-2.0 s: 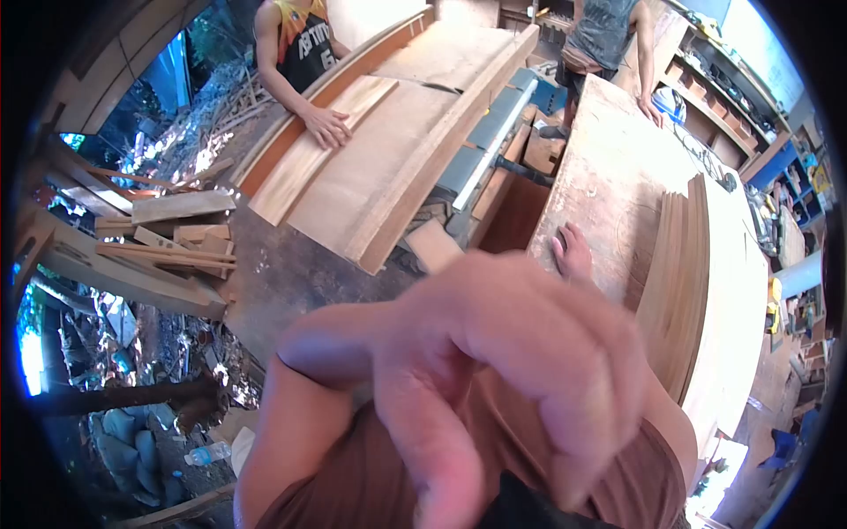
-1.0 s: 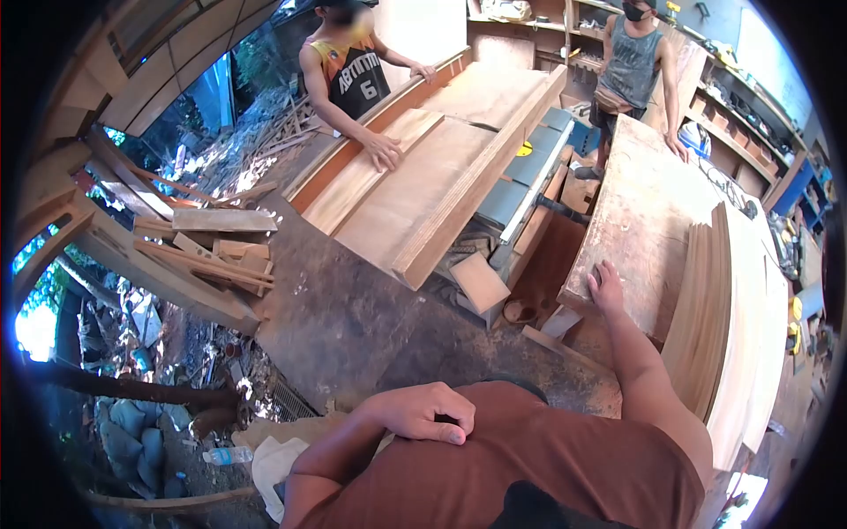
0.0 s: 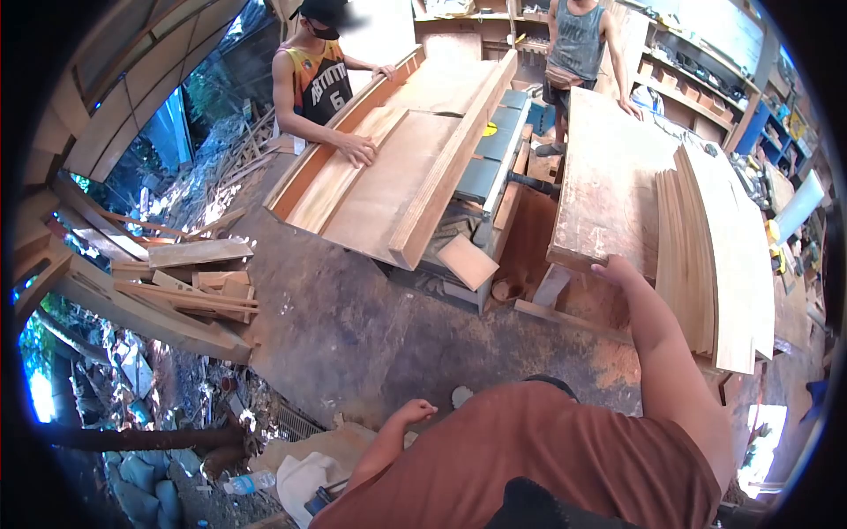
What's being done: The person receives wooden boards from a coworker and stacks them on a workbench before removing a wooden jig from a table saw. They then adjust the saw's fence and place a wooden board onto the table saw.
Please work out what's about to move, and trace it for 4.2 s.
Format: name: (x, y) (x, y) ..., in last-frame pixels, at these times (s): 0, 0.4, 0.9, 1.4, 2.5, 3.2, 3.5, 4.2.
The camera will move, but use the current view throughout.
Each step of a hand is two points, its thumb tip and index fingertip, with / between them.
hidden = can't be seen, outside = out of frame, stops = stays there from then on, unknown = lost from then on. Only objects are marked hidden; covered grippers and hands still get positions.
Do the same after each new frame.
left hand: (438, 408)/(431, 413) (478, 395)/(475, 400) (472, 416)/(469, 420) (468, 410)/(464, 413) (471, 407)/(468, 410) (479, 393)/(474, 396) (470, 379)/(466, 381) (334, 232)/(330, 249)
right hand: (594, 268)/(609, 264) (599, 269)/(614, 260) (605, 277)/(615, 265) (605, 275)/(614, 269) (626, 283)/(634, 277) (626, 280)/(634, 275) (627, 282)/(635, 276) (563, 342)/(579, 321)

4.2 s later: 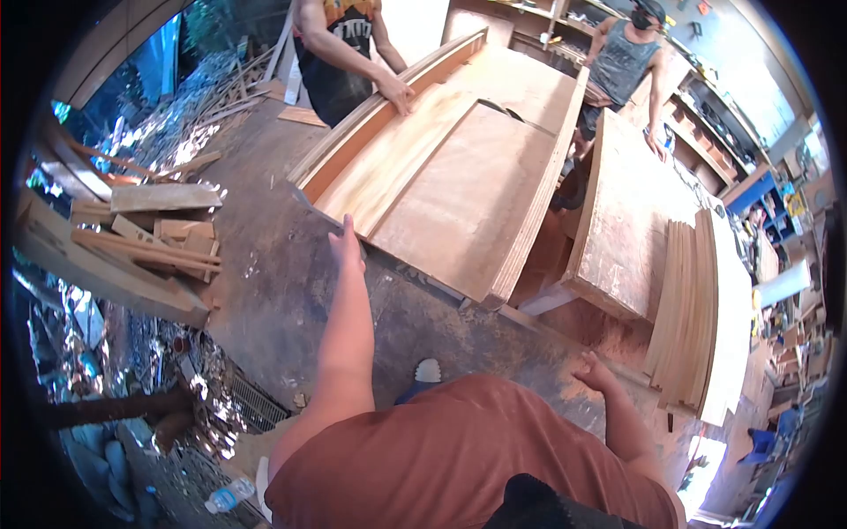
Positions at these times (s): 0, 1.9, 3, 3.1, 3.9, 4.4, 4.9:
wide pale wooden board: (397, 156) (623, 248) (710, 311) (713, 288) stops
left hand: (349, 216)/(334, 233) (631, 408)/(630, 366) (724, 395)/(728, 363) (717, 396)/(722, 368) (543, 363)/(542, 345) (506, 257)/(505, 241) (647, 355)/(649, 356)
right hand: (573, 374)/(587, 354) (710, 376)/(704, 342) (750, 356)/(748, 348) (751, 351)/(756, 343) (715, 273)/(725, 267) (716, 279)/(731, 269) (718, 278)/(732, 271)

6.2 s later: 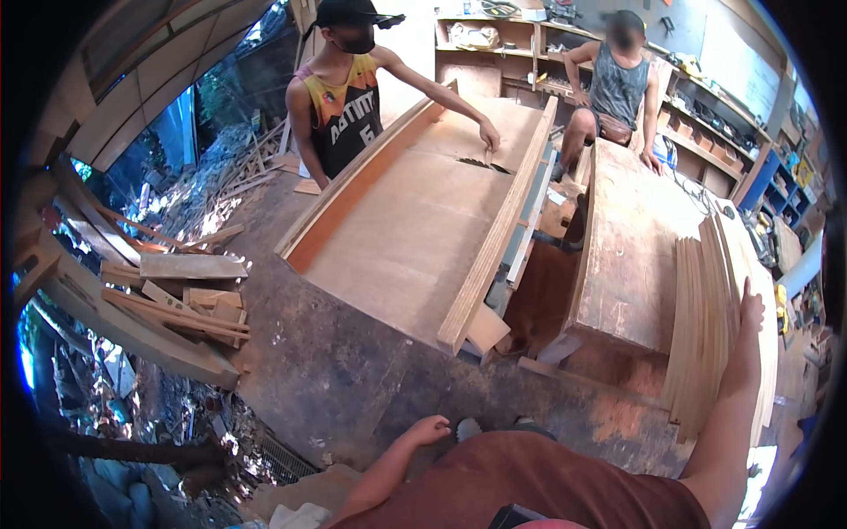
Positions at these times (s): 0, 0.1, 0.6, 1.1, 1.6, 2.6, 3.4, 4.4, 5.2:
wide pale wooden board: (736, 284) (736, 284) (746, 315) (720, 333) (716, 330) (719, 322) (719, 315) (750, 330) (756, 334)
left hand: (450, 432)/(447, 423) (444, 432)/(440, 425) (555, 385)/(556, 374) (649, 322)/(651, 318) (700, 235)/(699, 234) (701, 243)/(699, 245) (520, 154)/(489, 142) (576, 393)/(576, 382) (506, 422)/(501, 419)
right hand: (743, 282)/(758, 297) (742, 288)/(756, 304) (763, 317)/(767, 333) (768, 319)/(769, 338) (763, 320)/(762, 336) (763, 319)/(764, 339) (762, 318)/(762, 337) (773, 342)/(767, 358) (767, 321)/(764, 338)

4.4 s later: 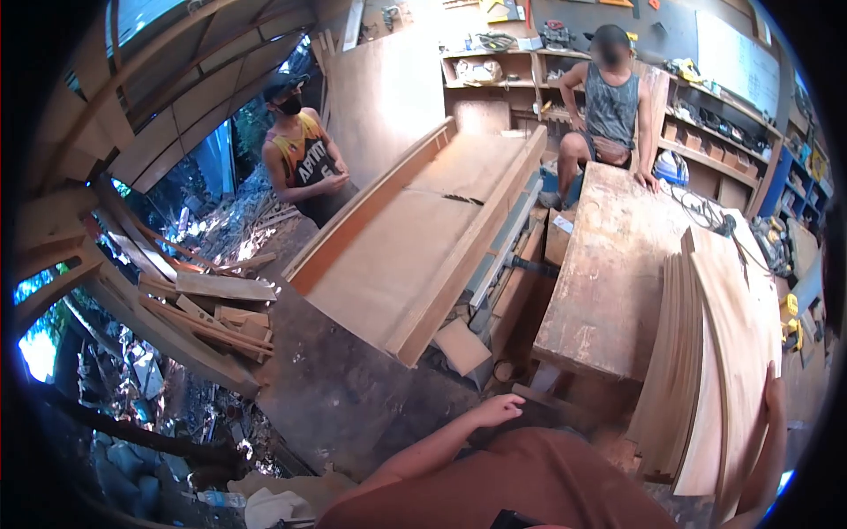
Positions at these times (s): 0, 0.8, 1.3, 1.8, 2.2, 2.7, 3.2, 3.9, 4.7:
wide pale wooden board: (741, 350) (740, 355) (729, 332) stops
left hand: (520, 413)/(525, 402) (468, 438)/(465, 435) (457, 461)/(454, 457) (419, 465)/(418, 463) (389, 481)/(389, 482) (387, 458)/(390, 455) (412, 424)/(431, 395) (389, 482)/(391, 481) (394, 482)/(393, 476)
right hand: (770, 363)/(766, 382) (759, 338)/(758, 358) (734, 316)/(742, 301) (707, 361)/(733, 341) (717, 352)/(733, 346) (719, 356)/(731, 353) stops

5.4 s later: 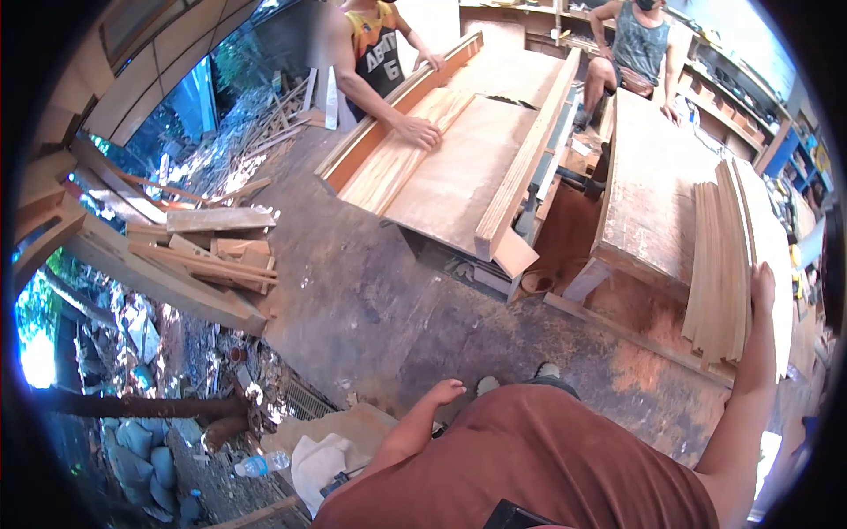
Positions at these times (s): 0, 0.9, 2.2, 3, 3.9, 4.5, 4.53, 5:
grained yellowish wooden board: (405, 149) (398, 136) (260, 239) (504, 166) (402, 208) (406, 144) stops
left hand: (466, 390)/(461, 384) (379, 195)/(373, 212) (205, 307)/(202, 317) (443, 272)/(441, 229) (353, 286)/(332, 285) (368, 223)/(352, 228) (371, 229)/(354, 234) (454, 414)/(448, 406)
right hand: (757, 266)/(765, 264) (758, 267)/(767, 265) (663, 228)/(673, 193) (543, 109)/(513, 95) (420, 189)/(417, 203) (597, 329)/(601, 309) (607, 331)/(610, 311) (709, 271)/(709, 238)

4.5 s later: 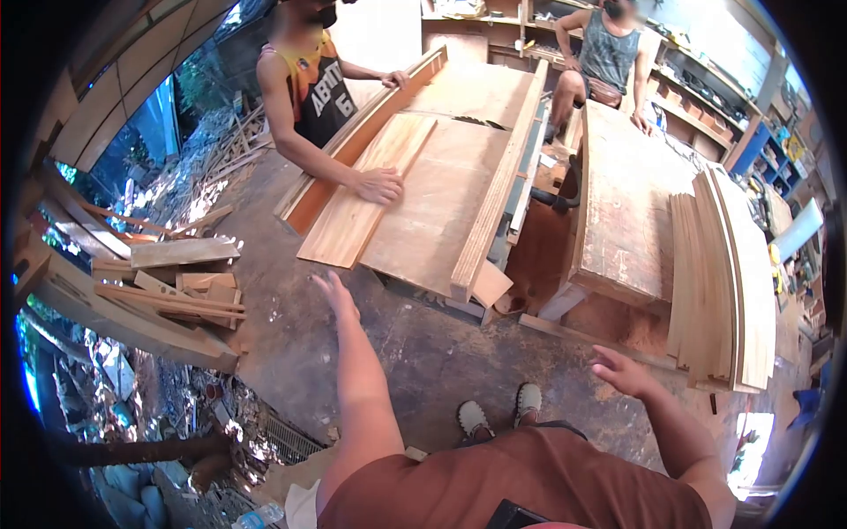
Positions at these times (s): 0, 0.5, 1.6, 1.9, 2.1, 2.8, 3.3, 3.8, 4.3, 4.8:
left hand: (337, 275)/(320, 280) (441, 450)/(434, 441) (766, 416)/(763, 411) (806, 325)/(796, 324) (820, 317)/(809, 320) (718, 346)/(710, 343) (636, 365)/(631, 366) (529, 405)/(525, 405) (497, 392)/(494, 393) (462, 410)/(459, 413)
right hand: (594, 370)/(596, 347) (699, 307)/(698, 272) (736, 230)/(737, 218) (734, 230)/(735, 217) (732, 228)/(734, 216) (733, 228)/(734, 216) (735, 229)/(736, 217) (735, 229)/(736, 216) (727, 229)/(730, 217) (724, 231)/(733, 217)

